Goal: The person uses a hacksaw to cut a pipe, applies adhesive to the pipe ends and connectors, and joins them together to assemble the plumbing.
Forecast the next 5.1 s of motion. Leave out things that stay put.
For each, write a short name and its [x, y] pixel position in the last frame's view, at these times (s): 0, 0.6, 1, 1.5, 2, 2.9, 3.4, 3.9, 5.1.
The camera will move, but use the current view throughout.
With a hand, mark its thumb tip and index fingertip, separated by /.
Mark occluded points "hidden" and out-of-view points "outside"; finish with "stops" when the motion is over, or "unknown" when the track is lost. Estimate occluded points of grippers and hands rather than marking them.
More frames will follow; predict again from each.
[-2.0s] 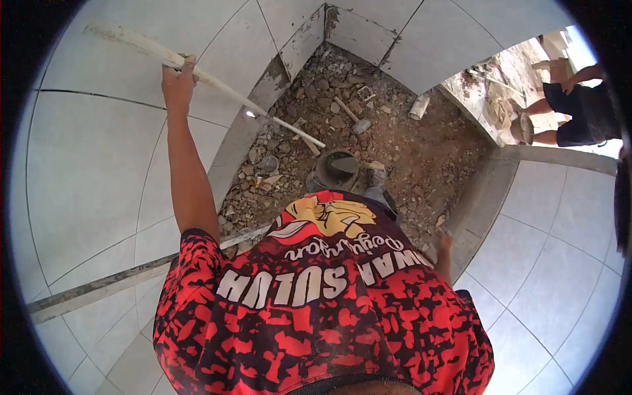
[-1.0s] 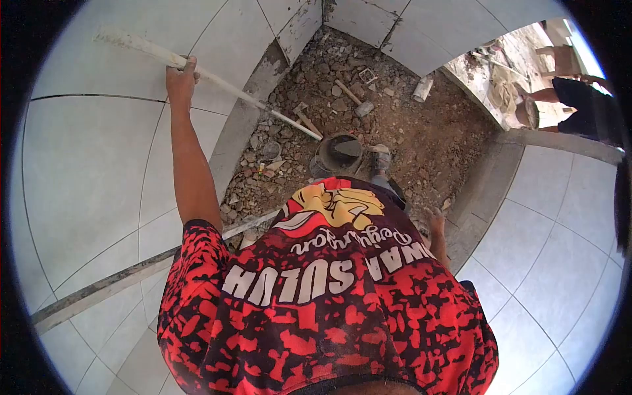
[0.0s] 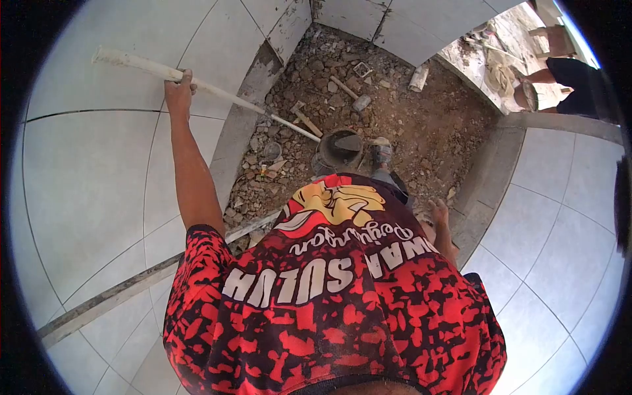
left hand: [190, 70]/[185, 72] [189, 75]/[186, 75] [185, 72]/[180, 72] [184, 75]/[175, 80] stops
right hand: [429, 201]/[429, 200] [410, 247]/[410, 239] [408, 244]/[408, 235] [412, 242]/[411, 233] [413, 240]/[412, 230] [415, 238]/[412, 228] [413, 238]/[410, 228] [411, 238]/[408, 227] [409, 238]/[405, 226]

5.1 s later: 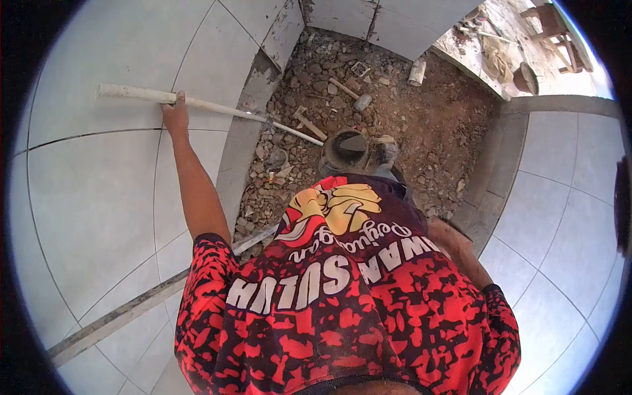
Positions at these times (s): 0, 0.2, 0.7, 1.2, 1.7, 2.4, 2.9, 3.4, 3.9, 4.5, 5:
right hand: [419, 235]/[415, 223] [421, 235]/[416, 223] [423, 235]/[418, 223] [424, 236]/[419, 224] [425, 235]/[420, 223] [428, 236]/[422, 224] [431, 239]/[424, 227] [433, 240]/[427, 229] stops

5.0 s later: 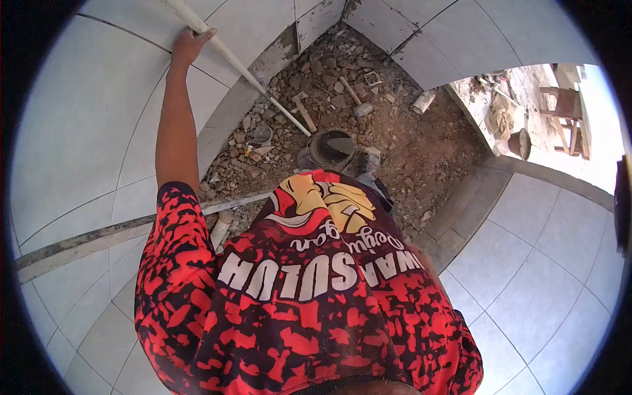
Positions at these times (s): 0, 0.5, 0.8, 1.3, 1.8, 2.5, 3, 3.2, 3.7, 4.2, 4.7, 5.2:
white L-shaped PVC pipe with grey elbow: [235, 62] [236, 63] [237, 60] [240, 61] [236, 62] [234, 63] [241, 66] [241, 68] [244, 69] [243, 72] [234, 69] [216, 78]
left hand: [215, 31]/[196, 31] [215, 32]/[200, 33] [218, 31]/[200, 31] [217, 23]/[201, 25] [209, 27]/[191, 30] [204, 26]/[192, 32] [207, 26]/[197, 31] [208, 26]/[194, 30] [212, 28]/[201, 33] [210, 28]/[196, 29] [216, 31]/[196, 38] [316, 180]/[311, 179]
right hand: [401, 253]/[398, 244] [400, 250]/[397, 243] [399, 247]/[397, 240] [399, 244]/[397, 238] [398, 243]/[397, 237] [396, 243]/[396, 238] [397, 241]/[397, 237] [397, 242]/[397, 238] [396, 241]/[396, 238] [396, 200]/[398, 193] [382, 194]/[383, 188] [368, 189]/[367, 182]

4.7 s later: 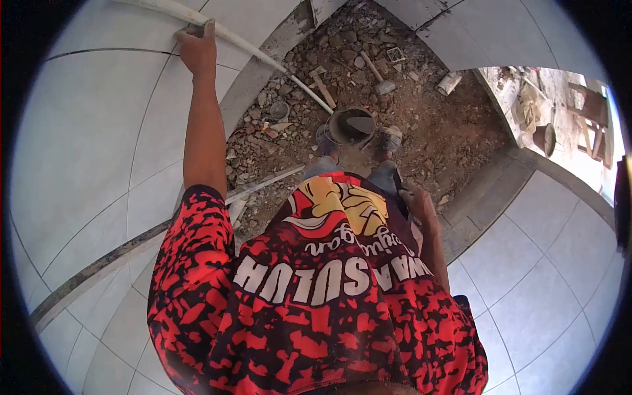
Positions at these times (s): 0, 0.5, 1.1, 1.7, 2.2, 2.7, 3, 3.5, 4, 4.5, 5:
white L-shaped PVC pipe with grey elbow: [245, 46] [226, 57] [226, 57] [226, 57] [255, 56] [240, 55] [237, 58] [235, 58] [235, 55] [236, 47] [236, 46]
left hand: [214, 22]/[192, 32] [334, 172]/[330, 170] [374, 190]/[370, 191] [268, 66]/[262, 67] [261, 57]/[258, 56] [256, 55]/[252, 54] [254, 56]/[249, 54] [250, 56]/[247, 54] [249, 57]/[246, 54] [256, 55]/[254, 54] [255, 56]/[251, 55]
right hand: [402, 193]/[403, 186] [387, 186]/[387, 177] [430, 180]/[428, 179] [351, 101]/[346, 98] [352, 108]/[347, 104] [356, 113]/[352, 110] [358, 115]/[356, 113] [357, 117]/[356, 114] [356, 119]/[352, 116] stops

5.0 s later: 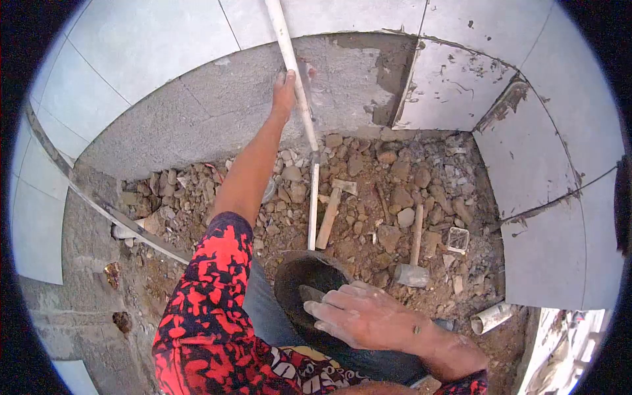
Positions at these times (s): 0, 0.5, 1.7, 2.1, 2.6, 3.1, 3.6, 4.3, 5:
white L-shaped PVC pipe with grey elbow: [291, 66] [296, 79] [293, 88] [293, 86] [293, 86] [291, 87] [284, 85] stops
left hand: [288, 72]/[287, 73] [297, 83]/[298, 85] [293, 84]/[293, 81] [292, 82]/[296, 83] [292, 84]/[294, 84] [293, 84]/[294, 84] [284, 80]/[290, 81] stops
right hand: [324, 328]/[315, 308] [325, 329]/[315, 308] [334, 322]/[320, 305] [330, 323]/[322, 306] [337, 321]/[323, 305] [339, 323]/[325, 307] [344, 318]/[334, 303] [338, 309]/[326, 296] [340, 314]/[331, 303]

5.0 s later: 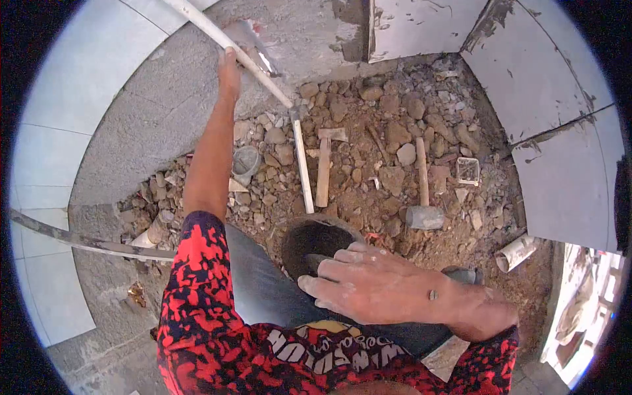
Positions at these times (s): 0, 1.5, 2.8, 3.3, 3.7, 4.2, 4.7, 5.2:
right hand: [336, 298]/[323, 287] outside unknown

